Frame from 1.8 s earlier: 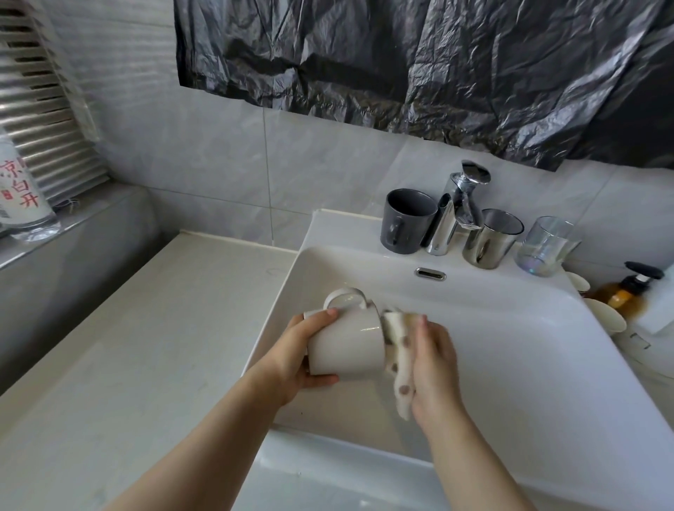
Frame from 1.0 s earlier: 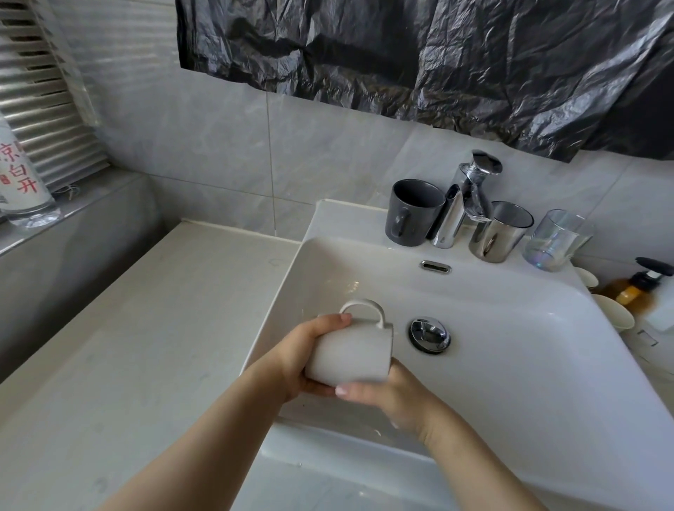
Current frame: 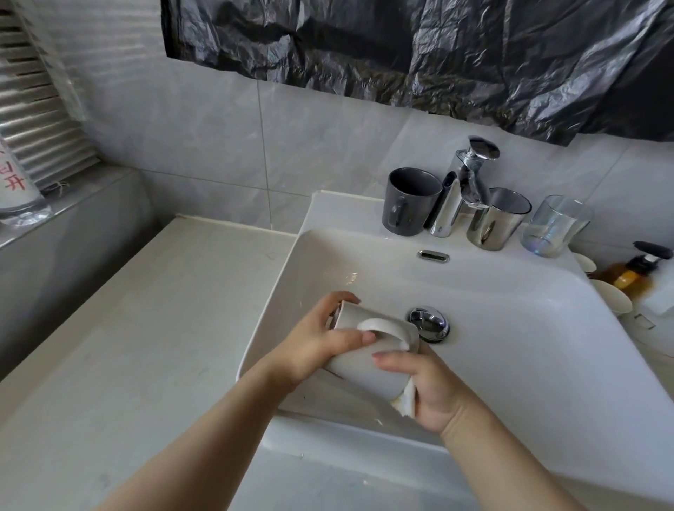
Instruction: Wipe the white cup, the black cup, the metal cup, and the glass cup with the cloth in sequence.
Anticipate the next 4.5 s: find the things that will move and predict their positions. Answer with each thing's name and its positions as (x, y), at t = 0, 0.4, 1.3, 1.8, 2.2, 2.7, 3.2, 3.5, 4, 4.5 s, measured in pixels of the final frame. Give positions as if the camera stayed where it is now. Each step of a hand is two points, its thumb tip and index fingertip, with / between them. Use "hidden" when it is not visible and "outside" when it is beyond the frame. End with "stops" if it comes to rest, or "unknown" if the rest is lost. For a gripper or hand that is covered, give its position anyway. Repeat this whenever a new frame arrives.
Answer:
white mug: (371, 350) (357, 336) (376, 267) (373, 279) (380, 280) (384, 280) (381, 274) (373, 287) (386, 274) (383, 282)
cream spotted cloth: (405, 399) (381, 397) hidden hidden (397, 319) (403, 319) (400, 314) (403, 340) (405, 329) (412, 331)
left hand: (371, 340)/(366, 302) (352, 293)/(358, 299) (357, 236)/(365, 257) (363, 245)/(373, 259) (378, 263)/(371, 237) (374, 253)/(373, 238) (363, 245)/(369, 234) (365, 249)/(371, 255) (371, 243)/(380, 257) (373, 253)/(378, 249)
right hand: (371, 370)/(351, 339) (349, 380)/(326, 330) (354, 287)/(361, 266) (361, 313)/(355, 295) (377, 292)/(358, 266) (382, 299)/(356, 269) (385, 292)/(360, 261) (376, 312)/(359, 285) (375, 281)/(370, 273) (377, 285)/(364, 276)

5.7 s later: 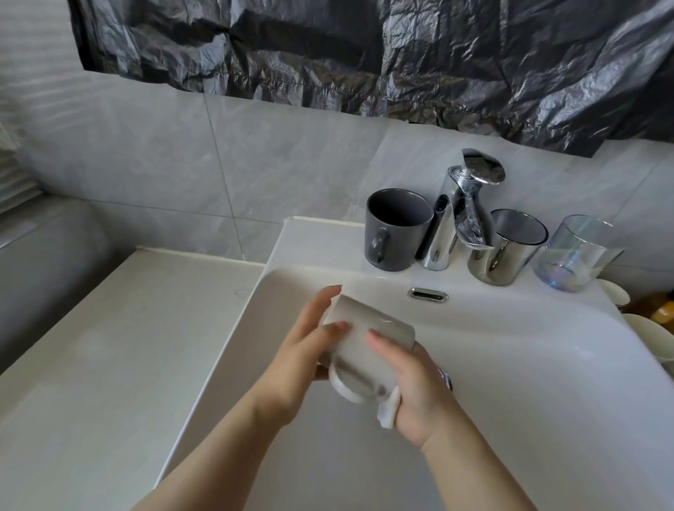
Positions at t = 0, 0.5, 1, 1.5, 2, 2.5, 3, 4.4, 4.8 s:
white mug: (368, 346) (368, 348) (371, 349) (331, 390) (344, 344) (362, 332) (365, 337) (161, 280) (178, 282)
cream spotted cloth: (389, 408) (396, 405) (399, 405) (406, 438) (404, 316) (392, 384) (366, 404) (198, 315) (200, 321)
left hand: (354, 317)/(356, 290) (352, 308)/(353, 285) (360, 328)/(356, 291) (330, 308)/(323, 346) (296, 296)/(283, 331) (301, 293)/(297, 333) (307, 295)/(318, 334) (103, 285)/(79, 311) (140, 286)/(132, 296)
right hand: (354, 341)/(341, 327) (365, 328)/(345, 319) (364, 328)/(343, 322) (332, 416)/(325, 392) (395, 304)/(390, 293) (397, 305)/(364, 304) (360, 354)/(344, 349) (204, 265)/(194, 283) (208, 281)/(202, 291)

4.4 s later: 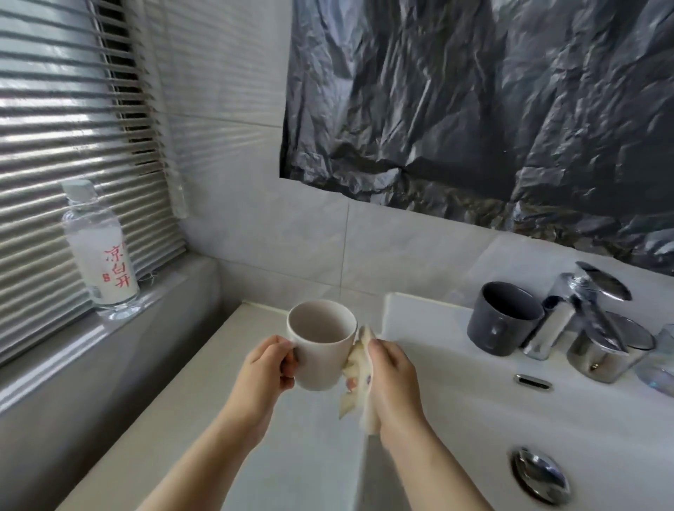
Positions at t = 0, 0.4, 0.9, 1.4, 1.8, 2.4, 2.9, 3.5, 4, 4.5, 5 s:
white mug: (320, 343) (302, 342) (314, 344) (308, 342) stops
black mug: (502, 318) (502, 318) (502, 318) (502, 318) (502, 318) (502, 318) (503, 318) (509, 432) (514, 410) (515, 410) (516, 465)
cream spotted cloth: (359, 379) (326, 381) (326, 384) (324, 373) (415, 392) (584, 477) (581, 445) outside outside outside outside
left hand: (286, 344)/(285, 366) (276, 343)/(276, 352) (291, 353)/(289, 361) (287, 346)/(292, 346) (359, 335)/(369, 337) (504, 393)/(513, 398) (507, 342)/(491, 329) (493, 431)/(504, 467) (519, 469)/(492, 473) (507, 459)/(485, 464) (480, 428)/(499, 466)
right hand: (365, 336)/(356, 351) (333, 345)/(327, 353) (334, 355)/(328, 357) (335, 342)/(327, 344) (424, 330)/(413, 349) (573, 422)/(568, 439) (578, 397)/(572, 403) (637, 458)/(620, 471) (625, 503)/(618, 495) (620, 505)/(611, 494) (629, 489)/(605, 462)

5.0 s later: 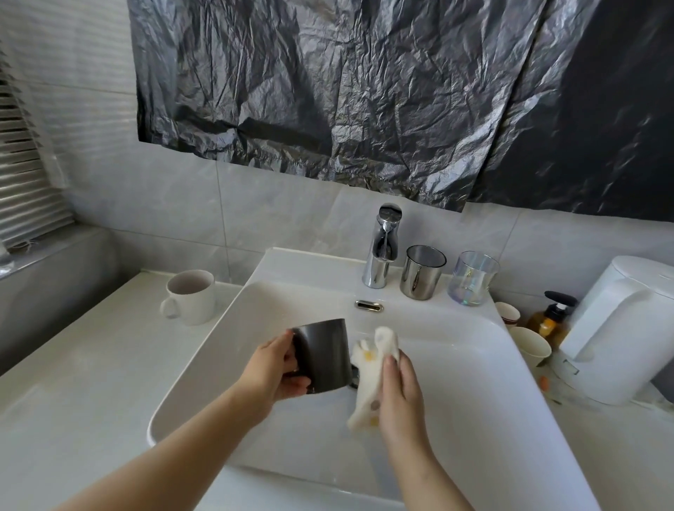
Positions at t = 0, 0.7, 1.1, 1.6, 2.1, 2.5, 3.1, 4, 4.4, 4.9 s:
black mug: (321, 356) (341, 368) (361, 358) (323, 376) (330, 373) (325, 374) (344, 374) (331, 374) (330, 368) (327, 377)
cream spotted cloth: (371, 374) (369, 376) (375, 399) (338, 352) (344, 349) (336, 348) (373, 385) (351, 375) (354, 374) (348, 375)
left hand: (290, 330)/(294, 352) (315, 341)/(304, 360) (355, 332)/(344, 344) (316, 335)/(326, 337) (322, 332)/(326, 336) (320, 331)/(326, 337) (331, 334)/(333, 338) (329, 325)/(319, 335) (329, 317)/(324, 338) (333, 327)/(336, 344)
right hand: (383, 355)/(373, 341) (370, 325)/(338, 333) (401, 327)/(351, 332) (327, 363)/(322, 328) (343, 332)/(340, 314) (333, 346)/(339, 322) (365, 334)/(340, 339) (362, 339)/(356, 324) (362, 335)/(360, 322) (349, 342)/(356, 324)

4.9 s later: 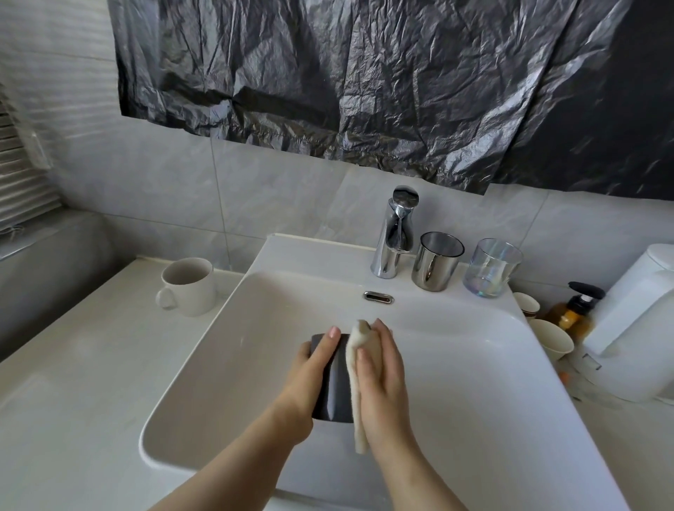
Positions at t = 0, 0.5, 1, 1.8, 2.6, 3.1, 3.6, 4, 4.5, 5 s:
black mug: (335, 378) (351, 376) (340, 381) (344, 375) (357, 389) (341, 383) (318, 377) (320, 380) (324, 362) (304, 356)
cream spotted cloth: (359, 377) (384, 389) (366, 385) (377, 380) (394, 404) (380, 404) (362, 401) (359, 410) (366, 383) (344, 407)
left hand: (343, 327)/(344, 341) (334, 318)/(355, 339) (343, 325)/(347, 344) (341, 324)/(343, 346) (370, 371)/(353, 341) (353, 354)/(339, 339) (327, 351)/(319, 340) (329, 358)/(320, 339) (341, 355)/(316, 330) (306, 331)/(316, 349)
right hand: (360, 342)/(367, 320) (378, 330)/(356, 344) (358, 343)/(362, 324) (376, 332)/(376, 316) (398, 346)/(378, 365) (374, 343)/(361, 360) (362, 353)/(361, 360) (361, 367)/(348, 358) (379, 335)/(359, 344) (333, 367)/(317, 351)

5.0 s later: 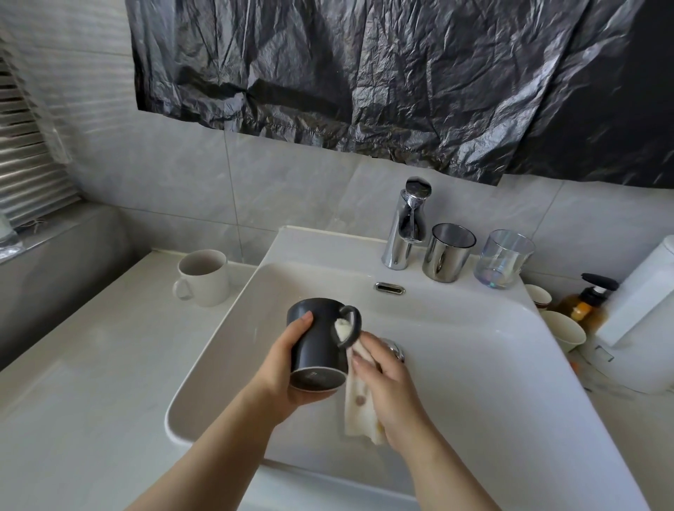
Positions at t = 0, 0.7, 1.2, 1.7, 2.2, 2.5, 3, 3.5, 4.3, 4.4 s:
black mug: (319, 343) (308, 334) (353, 355) (344, 347) (341, 359) (355, 362) (357, 344) (334, 357) (346, 319) (348, 314)
cream spotted cloth: (359, 392) (343, 383) (384, 394) (372, 393) (371, 375) (384, 398) (370, 397) (366, 372) (379, 329) (379, 327)
left hand: (321, 318)/(330, 337) (308, 310)/(304, 314) (359, 337)/(351, 340) (333, 320)/(345, 323) (343, 327)/(339, 323) (342, 322)/(352, 332) (341, 321)/(325, 333) (332, 323)/(337, 332) (349, 301)/(346, 283) (354, 298)/(354, 280)
right hand: (348, 354)/(333, 337) (344, 353)/(333, 327) (386, 321)/(373, 325) (379, 325)/(353, 332) (369, 339)/(368, 313) (385, 323)/(350, 337) (393, 332)/(350, 335) (385, 333)/(367, 314) (375, 291)/(386, 268) (379, 282)/(367, 279)

